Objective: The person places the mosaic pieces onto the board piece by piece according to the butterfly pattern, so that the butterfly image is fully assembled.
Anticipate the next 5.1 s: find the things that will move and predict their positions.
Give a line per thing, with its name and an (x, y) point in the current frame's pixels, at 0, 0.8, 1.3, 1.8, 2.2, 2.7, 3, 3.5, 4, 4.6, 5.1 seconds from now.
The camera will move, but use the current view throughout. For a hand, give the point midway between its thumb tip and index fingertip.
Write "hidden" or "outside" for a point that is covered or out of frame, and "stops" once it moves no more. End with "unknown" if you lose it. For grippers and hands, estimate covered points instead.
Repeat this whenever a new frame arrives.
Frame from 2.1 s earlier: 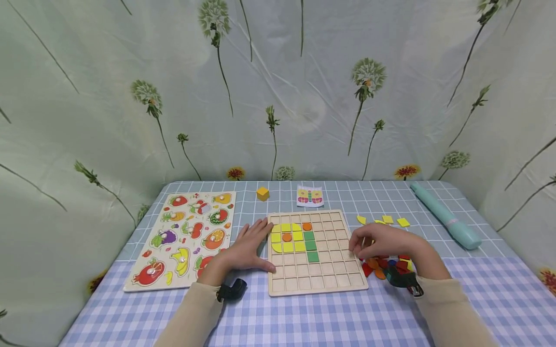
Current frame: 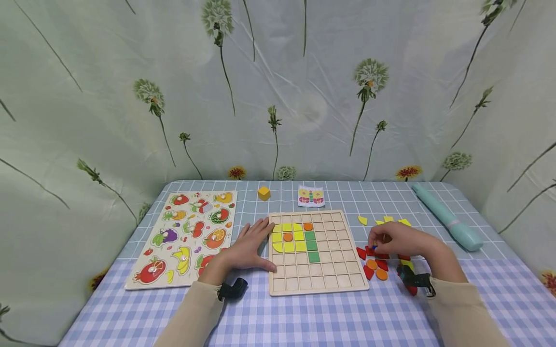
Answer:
blue semicircle mosaic piece: (374, 248) (322, 261) (314, 265) (313, 264) (313, 269) (314, 270) (313, 268) stops
right hand: (370, 253) (320, 264) (312, 268) (310, 270) (311, 274) (312, 273) (312, 271) (311, 268) (341, 225) (362, 221) (359, 230)

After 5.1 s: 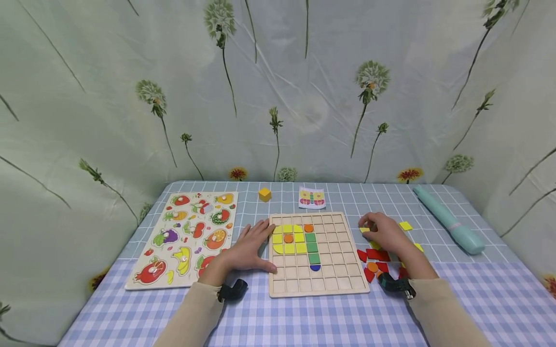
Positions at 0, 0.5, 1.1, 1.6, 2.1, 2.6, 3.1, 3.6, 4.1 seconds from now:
yellow quarter-circle mosaic piece: (365, 229) (357, 226) (325, 225) (319, 229) stops
right hand: (359, 232) (354, 224) (323, 223) (316, 227) (318, 229) (335, 218) (373, 217) (390, 224) (385, 221)

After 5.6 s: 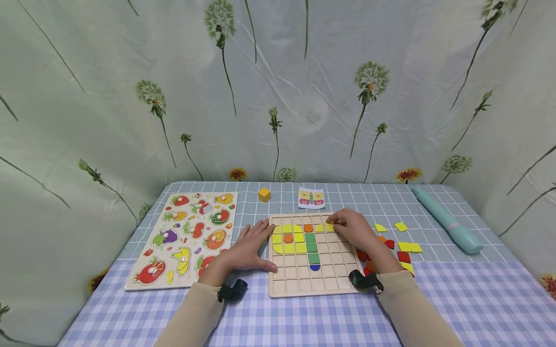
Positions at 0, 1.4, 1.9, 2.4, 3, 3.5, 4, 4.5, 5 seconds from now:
yellow quarter-circle mosaic piece: (380, 227) (375, 225) (351, 220) (339, 226) stops
yellow square mosaic piece: (375, 245) (375, 245) (375, 245) (375, 245) (375, 245) (375, 245) (375, 244) (366, 234) (340, 229)
right hand: (328, 225) (372, 228) (349, 218) (337, 224) (338, 228) (360, 231) (372, 247) (363, 236) (337, 228)

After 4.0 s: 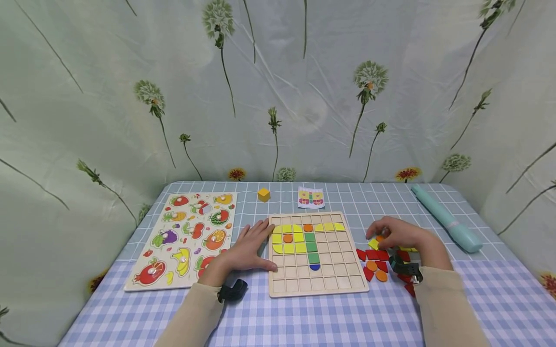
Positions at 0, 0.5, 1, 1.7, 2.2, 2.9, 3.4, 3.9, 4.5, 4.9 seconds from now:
yellow square mosaic piece: (374, 243) (366, 233) (340, 228) (321, 237) stops
orange round mosaic piece: (381, 238) (381, 238) (381, 238) (381, 238) (381, 238) hidden hidden (380, 237) (362, 230) (343, 228)
right hand: (371, 246) (363, 235) (337, 228) (320, 235) (318, 236) (329, 234) (362, 239) (377, 242) (358, 234) (340, 229)

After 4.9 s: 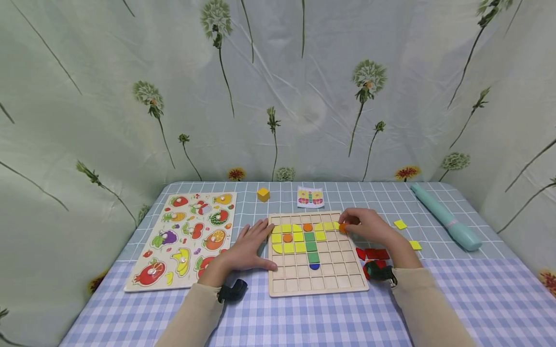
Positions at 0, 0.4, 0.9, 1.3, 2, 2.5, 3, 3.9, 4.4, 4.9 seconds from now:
orange round mosaic piece: (342, 227) (331, 234) stops
yellow square mosaic piece: (400, 225) (400, 225) (400, 225) (400, 225) (400, 225) (399, 224) (398, 223) (370, 225) (345, 229) (342, 234)
right hand: (340, 228) (329, 233) (327, 236) (327, 236) (348, 221) (380, 217) (391, 226) (365, 227) (344, 228) (340, 233)

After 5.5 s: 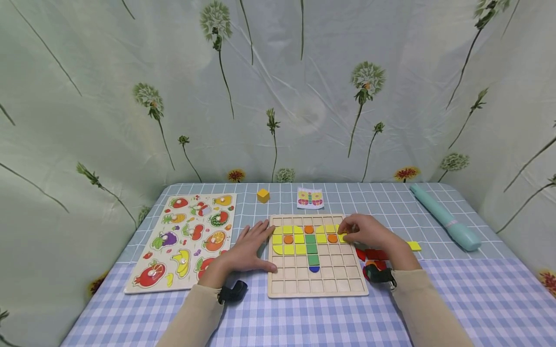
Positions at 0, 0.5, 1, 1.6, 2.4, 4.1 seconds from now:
yellow square mosaic piece: (414, 246) (414, 246) (414, 246) (409, 244) (402, 241) (330, 245)
yellow quarter-circle mosaic piece: (403, 246) (403, 246) (403, 246) (403, 246) (394, 241) (376, 231)
right hand: (339, 238) (340, 237) (346, 232) (388, 241) (396, 246) (329, 247)

